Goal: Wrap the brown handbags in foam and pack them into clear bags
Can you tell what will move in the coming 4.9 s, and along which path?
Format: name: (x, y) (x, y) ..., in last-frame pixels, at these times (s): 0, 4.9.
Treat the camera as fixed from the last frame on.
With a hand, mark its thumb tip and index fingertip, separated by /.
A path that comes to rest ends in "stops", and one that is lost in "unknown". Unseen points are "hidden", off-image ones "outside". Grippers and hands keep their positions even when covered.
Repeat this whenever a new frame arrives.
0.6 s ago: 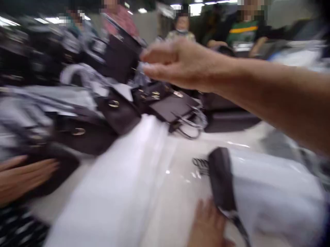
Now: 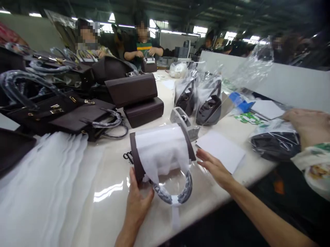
left hand: (152, 186)/(133, 169) (165, 193)/(166, 192)

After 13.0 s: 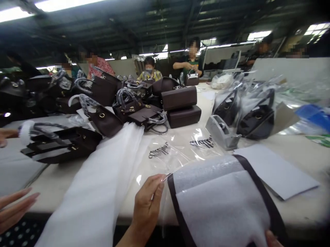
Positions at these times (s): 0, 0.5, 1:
clear plastic bag with black logo: (161, 172) (161, 168) (187, 164)
left hand: (163, 187)/(168, 179) (178, 157)/(185, 156) (204, 133)/(195, 143)

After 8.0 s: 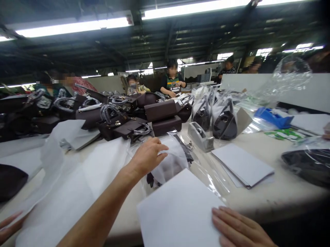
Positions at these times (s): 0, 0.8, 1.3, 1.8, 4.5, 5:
clear plastic bag with black logo: (162, 161) (166, 162) (168, 159) (170, 162) (164, 168) (163, 165)
white cardboard sheet: (180, 213) (166, 150) (170, 147) (170, 147) (165, 149) (163, 145)
white cardboard sheet: (242, 163) (242, 163) (242, 163) (242, 163) (257, 228) (215, 201)
left hand: (166, 153)/(169, 151) (167, 175)/(173, 175) (168, 168)/(172, 159) (204, 192)/(213, 183) (174, 191)/(177, 193) (175, 183)/(178, 185)
right hand: outside/(214, 233) (184, 165)/(179, 160) (236, 167)/(237, 162) (232, 167)/(236, 160) (286, 240)/(270, 217) (226, 197)/(225, 191)

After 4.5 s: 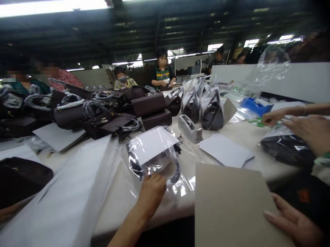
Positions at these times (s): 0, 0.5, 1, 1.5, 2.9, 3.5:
brown handbag wrapped in white foam: (153, 155) (155, 153) (153, 151) (154, 155) (152, 157) (146, 155)
clear plastic bag with black logo: (152, 163) (151, 160) (150, 161) (151, 163) (150, 154) (144, 151)
white cardboard sheet: (153, 144) (151, 140) (151, 139) (153, 145) (160, 165) (159, 163)
white cardboard sheet: (235, 209) (194, 188) (172, 172) (159, 168) hidden hidden
left hand: (162, 184)/(166, 185) (162, 177)/(166, 178) (163, 172)/(165, 173) (163, 189)/(166, 182) (114, 99)/(115, 104) (120, 102)/(125, 109)
right hand: (259, 215)/(249, 197) (209, 185)/(210, 179) (173, 170)/(175, 170) (176, 188)/(171, 182) unknown

